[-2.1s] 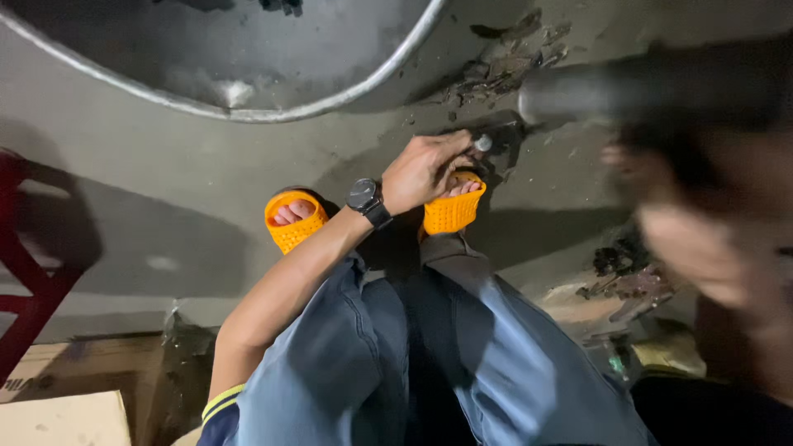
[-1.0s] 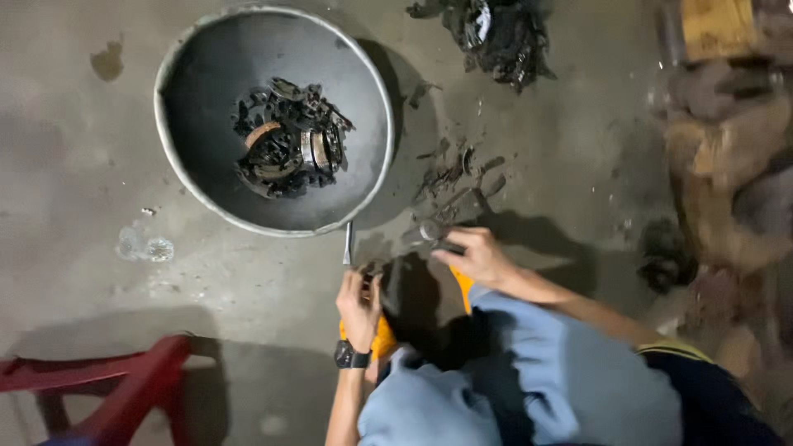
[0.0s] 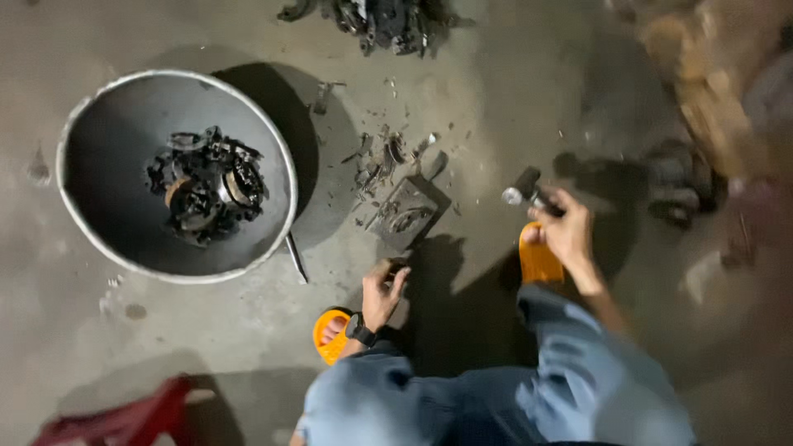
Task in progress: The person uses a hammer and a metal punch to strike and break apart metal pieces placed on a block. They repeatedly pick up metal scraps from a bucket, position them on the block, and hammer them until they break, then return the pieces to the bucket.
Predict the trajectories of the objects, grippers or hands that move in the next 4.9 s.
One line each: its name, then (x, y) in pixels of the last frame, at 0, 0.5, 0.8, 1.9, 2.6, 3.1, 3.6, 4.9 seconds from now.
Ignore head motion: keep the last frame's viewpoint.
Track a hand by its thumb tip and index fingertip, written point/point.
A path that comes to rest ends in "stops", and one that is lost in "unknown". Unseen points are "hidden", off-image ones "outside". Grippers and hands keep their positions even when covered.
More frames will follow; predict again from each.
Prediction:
steel hammer: (533, 199) (528, 165) (518, 142) (508, 130) (496, 131) (494, 131) (491, 131) (503, 137)
curved metal scrap piece: hidden hidden hidden hidden hidden hidden (398, 27) (395, 248)
left hand: (405, 267)/(402, 271) (353, 268)/(363, 267) (374, 287)/(382, 292) (415, 235)/(414, 231) (351, 236)/(325, 209) (378, 76)/(383, 63) (393, 32)/(391, 27) (406, 271)/(404, 266)
right hand: (527, 215)/(537, 192) (524, 178)/(531, 157) (514, 153)/(524, 138) (503, 133)/(515, 123) (487, 139)/(502, 132) (496, 144)/(498, 142) (497, 145)/(494, 139) (509, 156)/(516, 140)

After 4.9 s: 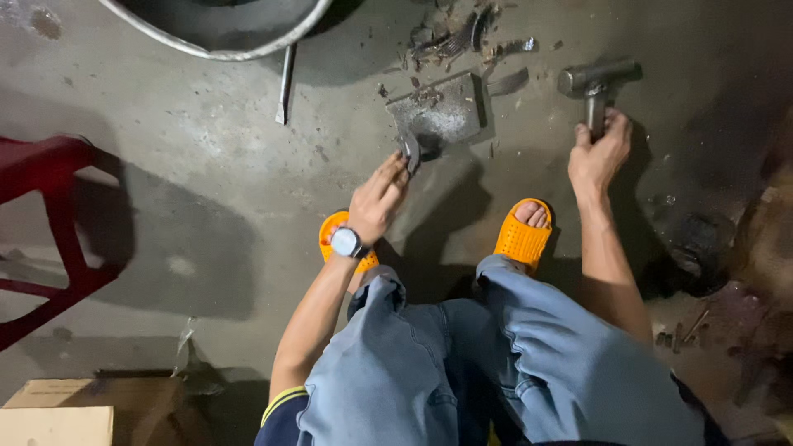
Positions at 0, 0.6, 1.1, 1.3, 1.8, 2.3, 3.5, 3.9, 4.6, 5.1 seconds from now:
steel hammer: (596, 102) (468, 142) (510, 159) (458, 126) (461, 113) (469, 129) (495, 148) (544, 176) (523, 126) (574, 189)
curved metal scrap piece: (410, 149) (410, 120) (413, 122) (406, 125) (411, 126) (411, 127) (424, 130) (427, 129) (422, 128) (412, 134)
left hand: (406, 182)/(407, 175) (421, 149)/(408, 140) (421, 148)/(407, 152) (421, 147)/(407, 153) (421, 153)/(406, 157) (419, 154)/(406, 155) (413, 138)/(399, 140) (411, 139)/(398, 145) (414, 144)/(392, 153) (428, 138)/(424, 116)
right hand: (585, 127)/(607, 114) (468, 169)/(474, 156) (492, 174)/(489, 182) (463, 151)/(462, 130) (459, 143)/(461, 127) (462, 156)/(475, 163) (474, 169)/(497, 185) (498, 159)/(505, 162) (513, 158)/(510, 157) (563, 208)/(562, 215)

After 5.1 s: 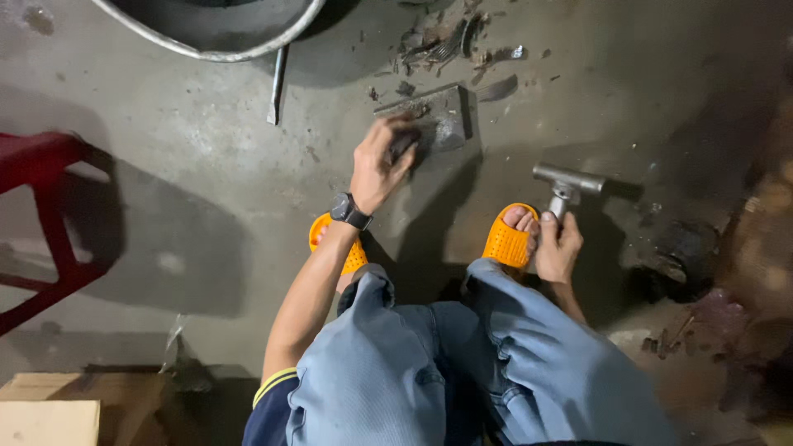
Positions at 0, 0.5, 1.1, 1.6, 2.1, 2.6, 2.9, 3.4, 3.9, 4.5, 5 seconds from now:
steel hammer: (563, 196) (563, 172) (596, 146) (586, 137) (596, 131) (543, 80) (503, 63) (477, 74) (472, 112) (460, 97) (420, 115)
metal punch: (278, 85) (278, 85) (278, 85) (279, 65) (284, 136) (368, 112) (371, 118) (373, 117) (393, 127) (412, 124) (387, 116)
curved metal scrap piece: (404, 139) (426, 128) stops
left hand: (419, 143)/(416, 121) (425, 137)/(413, 122) (296, 140)/(288, 131) (293, 102)/(279, 84) (308, 152)/(307, 131) (386, 127)/(379, 126) (383, 126)/(380, 134) (385, 126)/(387, 129) (380, 146)/(387, 141) (396, 142)/(404, 132) (386, 146)/(389, 131)
right hand: (551, 214)/(551, 222) (551, 195)/(552, 203) (595, 171)/(609, 145) (579, 152)/(605, 143) (590, 141)/(610, 164) (534, 100)/(538, 90) (495, 87)/(487, 48) (471, 100)/(463, 52) (457, 113)/(455, 100) (473, 117)/(455, 60) (437, 130)/(404, 86)

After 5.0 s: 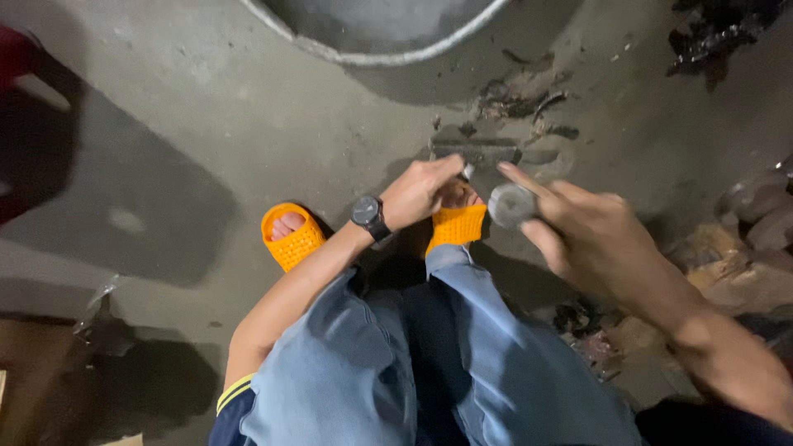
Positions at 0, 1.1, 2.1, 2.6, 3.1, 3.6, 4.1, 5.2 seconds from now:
steel hammer: (514, 204) (570, 202) (524, 206) (559, 180) (560, 177) (609, 181) (562, 175) (635, 158)
metal punch: (465, 172) (463, 157) (476, 174) (487, 169) (484, 167) (481, 157) (490, 162) (506, 138)
left hand: (440, 186)/(456, 181) (436, 174)/(462, 168) (453, 177)/(459, 183) (442, 181)/(474, 181) (459, 171)/(466, 178) (478, 172)/(479, 172) (479, 168)/(479, 175) (495, 155)/(500, 154)
right hand: (528, 227)/(506, 167) (558, 228)/(571, 172) (544, 220)/(519, 200) (555, 207)/(545, 155) (547, 203)/(547, 187) (594, 199)/(609, 159) (566, 195)/(578, 171) (608, 192)/(607, 195)

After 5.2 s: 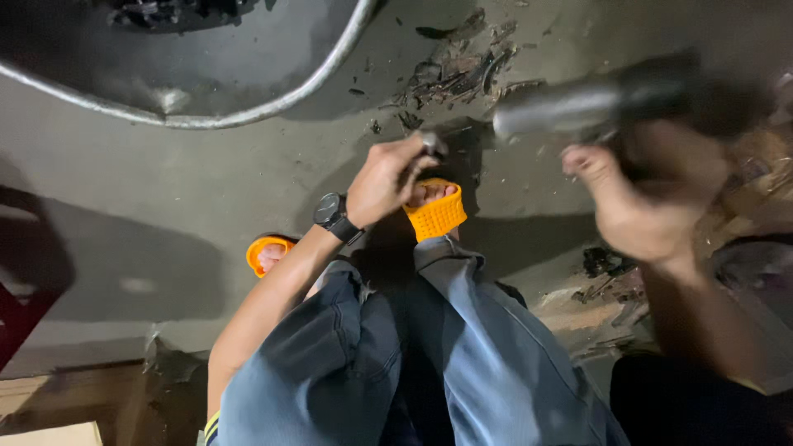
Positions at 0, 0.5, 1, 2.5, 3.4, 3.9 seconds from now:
steel hammer: (601, 111) (649, 147) (535, 136) (492, 232) (364, 211) (394, 218)
metal punch: (429, 145) (470, 146) (467, 158) (423, 199) (408, 189) (406, 174)
left hand: (431, 157)/(437, 153) (452, 175)/(468, 150) (443, 175)/(466, 158) (391, 205)/(398, 212) (388, 192)/(386, 204) (399, 181)/(399, 184)
right hand: (576, 157)/(575, 162) (629, 165)/(609, 172) (530, 161)/(553, 174) (493, 254)/(489, 221) (386, 241)/(368, 210) (382, 243)/(407, 237)

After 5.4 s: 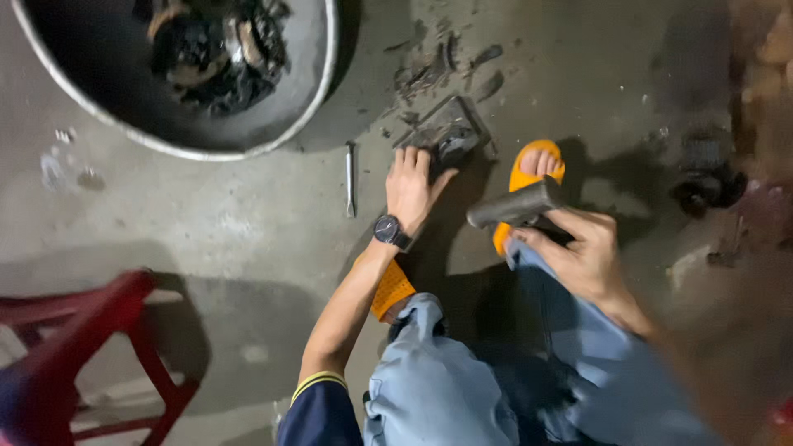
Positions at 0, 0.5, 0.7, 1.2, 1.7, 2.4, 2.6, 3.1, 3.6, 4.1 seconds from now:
steel hammer: (527, 213) (526, 201) (515, 187) (539, 188) (592, 179) (585, 168) (586, 172) (590, 171) (590, 158) (484, 159)
curved metal scrap piece: (449, 146) (421, 171) (364, 213) (141, 62) hidden hidden hidden hidden hidden hidden
curved ribbed metal scrap piece: hidden hidden hidden hidden hidden outside outside (451, 93) (446, 150) (437, 148)
left hand: (451, 172)/(424, 166) (432, 183)/(416, 179) (378, 213)/(372, 215) (158, 67)/(135, 68) (373, 48)/(358, 39) outside outside (425, 74)/(420, 62) (447, 167)/(450, 164) (441, 181)/(437, 170)
right hand: (516, 230)/(518, 217) (521, 212)/(523, 198) (514, 196)/(519, 178) (536, 197)/(539, 182) (586, 190)/(590, 183) (588, 185)/(591, 169) (589, 186)/(591, 174) (592, 185)/(590, 181) (584, 168)/(586, 156) (497, 191)/(504, 187)

